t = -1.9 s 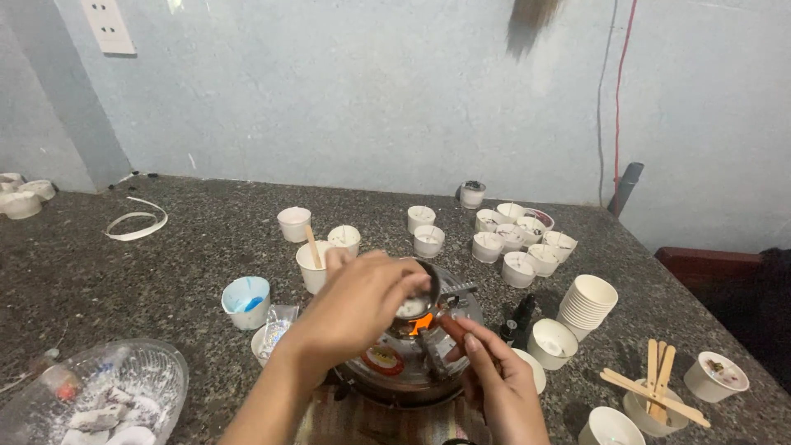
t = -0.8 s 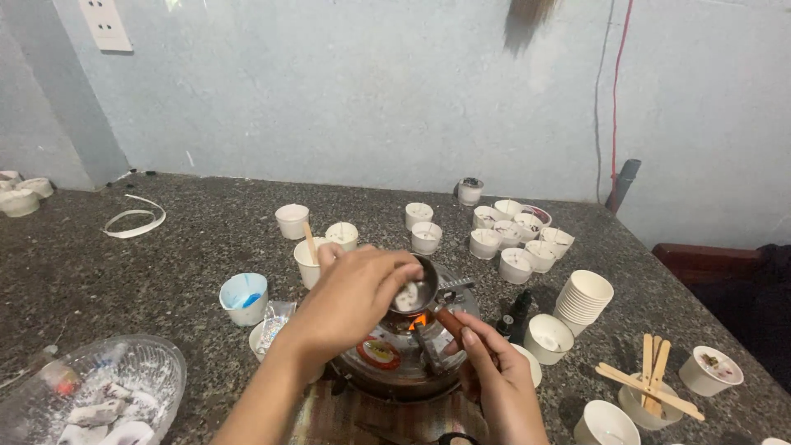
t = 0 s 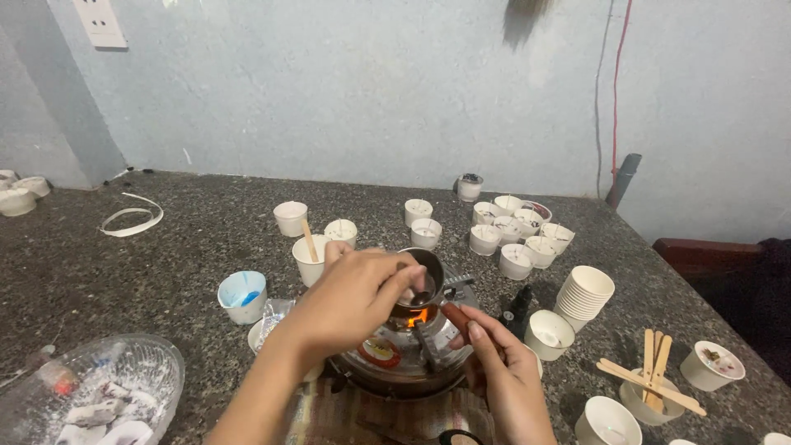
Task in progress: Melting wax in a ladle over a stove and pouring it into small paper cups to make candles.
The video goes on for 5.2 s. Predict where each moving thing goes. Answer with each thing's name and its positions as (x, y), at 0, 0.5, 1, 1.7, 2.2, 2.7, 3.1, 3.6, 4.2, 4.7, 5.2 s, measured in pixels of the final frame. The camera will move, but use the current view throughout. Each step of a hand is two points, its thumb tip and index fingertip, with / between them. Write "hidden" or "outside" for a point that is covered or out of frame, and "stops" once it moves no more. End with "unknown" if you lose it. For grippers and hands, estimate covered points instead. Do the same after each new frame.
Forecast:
small metal spoon: (414, 287) (407, 280) (400, 274) (406, 278) (398, 275) (396, 285) (402, 268) (414, 263) (418, 259) (399, 274) (398, 277)
left hand: (416, 267)/(421, 296) (421, 268)/(429, 273) (407, 263)/(414, 270) (413, 263)/(417, 282) (398, 259)/(402, 276) (401, 262)/(402, 290) (400, 256)/(407, 261) (408, 254)/(418, 265) (409, 261)/(419, 266) (401, 251)/(406, 266) (396, 253)/(400, 270)

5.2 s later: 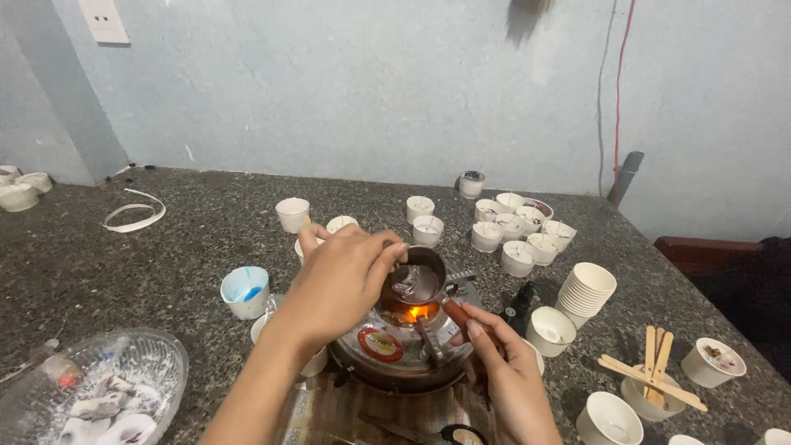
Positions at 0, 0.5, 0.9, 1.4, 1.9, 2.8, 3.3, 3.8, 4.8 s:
small metal spoon: (402, 272) (402, 269) (404, 271) (405, 274) (405, 275) (401, 279) (390, 270) (401, 271) (390, 261)
left hand: (400, 247)/(404, 265) (407, 250)/(410, 273) (413, 257)/(411, 275) (413, 260)/(413, 279) (413, 260)/(410, 287) (412, 264)/(415, 273) (391, 250)/(391, 278) (409, 260)/(418, 273) (391, 244)/(403, 256)

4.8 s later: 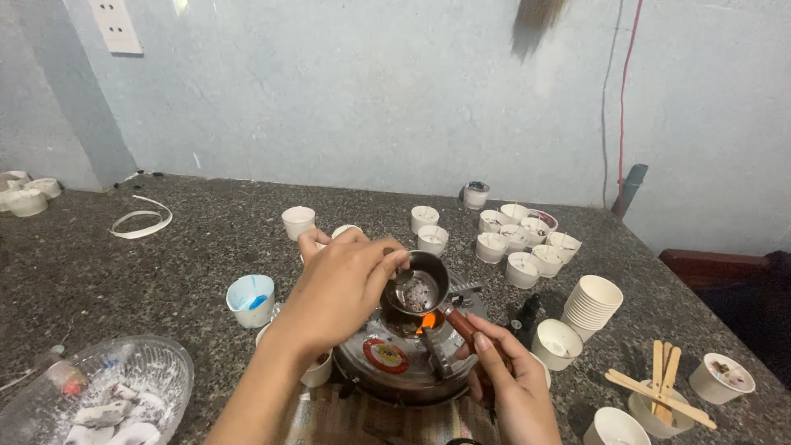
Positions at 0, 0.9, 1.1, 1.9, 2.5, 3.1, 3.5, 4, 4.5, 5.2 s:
small metal spoon: (398, 273) (398, 268) (393, 264) (395, 266) (396, 273) (402, 283) (401, 282) (415, 293) (411, 292) (408, 281)
left hand: (400, 257)/(411, 268) (399, 243)/(409, 272) (392, 246)/(401, 268) (390, 240)/(402, 270) (395, 246)/(403, 278) (407, 261)/(411, 288) (404, 269)/(413, 280) (429, 284)/(425, 293) (419, 277)/(433, 276) (412, 261)/(420, 262)

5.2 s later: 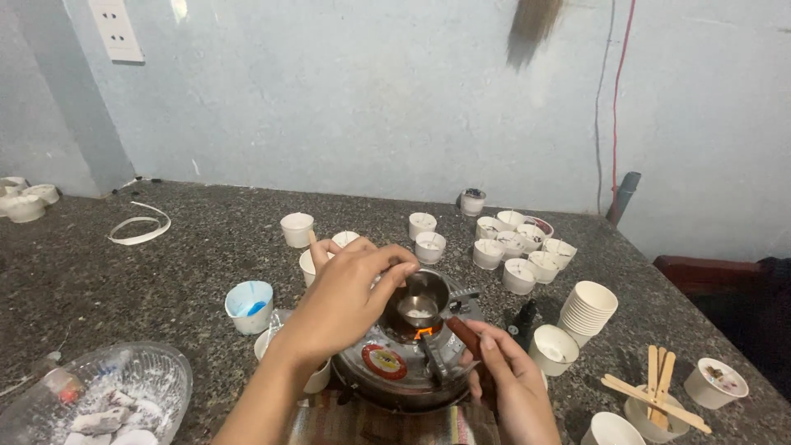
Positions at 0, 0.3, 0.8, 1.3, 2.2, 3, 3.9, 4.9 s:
small metal ladle with wooden handle: (428, 304) (423, 297) (427, 297) (436, 294) (421, 297) (428, 295) (441, 295) (430, 298)
small metal spoon: (407, 287) (400, 277) (406, 281) (422, 291) (397, 274) (398, 278) hidden (398, 271)
left hand: (411, 267)/(419, 268) (403, 256)/(413, 270) (406, 268)/(413, 278) (420, 270)/(425, 289) (393, 256)/(407, 255) (390, 257)/(403, 270) (430, 290)/(428, 306) (386, 247)/(395, 262)
right hand: (483, 338)/(464, 323) (469, 346)/(459, 320) (473, 345)/(463, 319) (482, 344)/(477, 317) (468, 350)/(457, 326) (474, 348)/(463, 324) (491, 342)/(470, 326) (484, 345)/(461, 323)

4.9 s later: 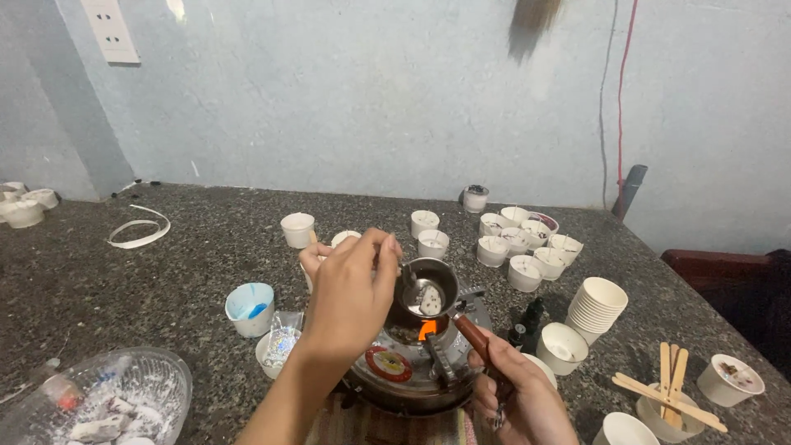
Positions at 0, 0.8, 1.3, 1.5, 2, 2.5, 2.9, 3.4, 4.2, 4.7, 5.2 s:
small metal spoon: (402, 271) hidden hidden hidden hidden hidden hidden (408, 290) (421, 303) (419, 318) (427, 311)
left hand: (389, 246)/(398, 261) (439, 287)/(435, 297) (427, 292)/(425, 307) (429, 296)/(431, 303) (436, 300)/(438, 313) (428, 294)/(432, 304) (426, 289)/(437, 286) (391, 272)/(408, 293) (411, 304)/(424, 300) (408, 302)/(422, 320) (420, 318)/(425, 317)

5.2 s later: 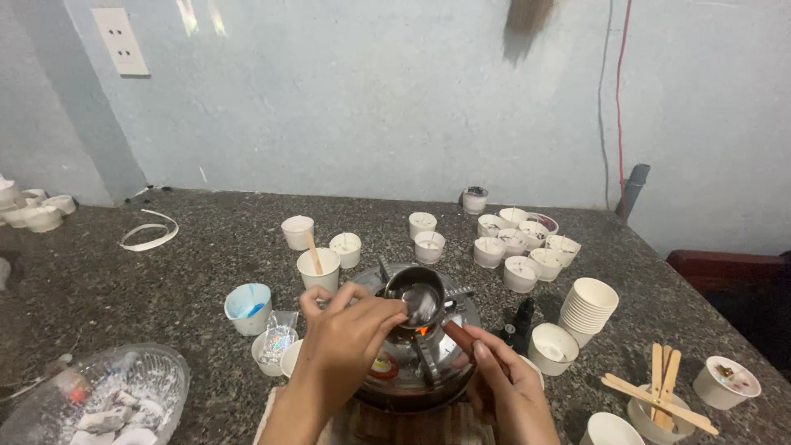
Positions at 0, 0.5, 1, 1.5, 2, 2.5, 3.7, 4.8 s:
small metal spoon: (405, 310) (397, 314) (396, 296) (400, 311) (388, 312) (397, 300) (409, 311) (400, 299)
left hand: (399, 317)/(404, 316) (377, 299)/(395, 318) (381, 305)/(390, 306) (376, 296)/(396, 315) (377, 301)/(385, 313) (378, 299)/(400, 315) (383, 310)/(408, 313) (384, 307)/(397, 309)

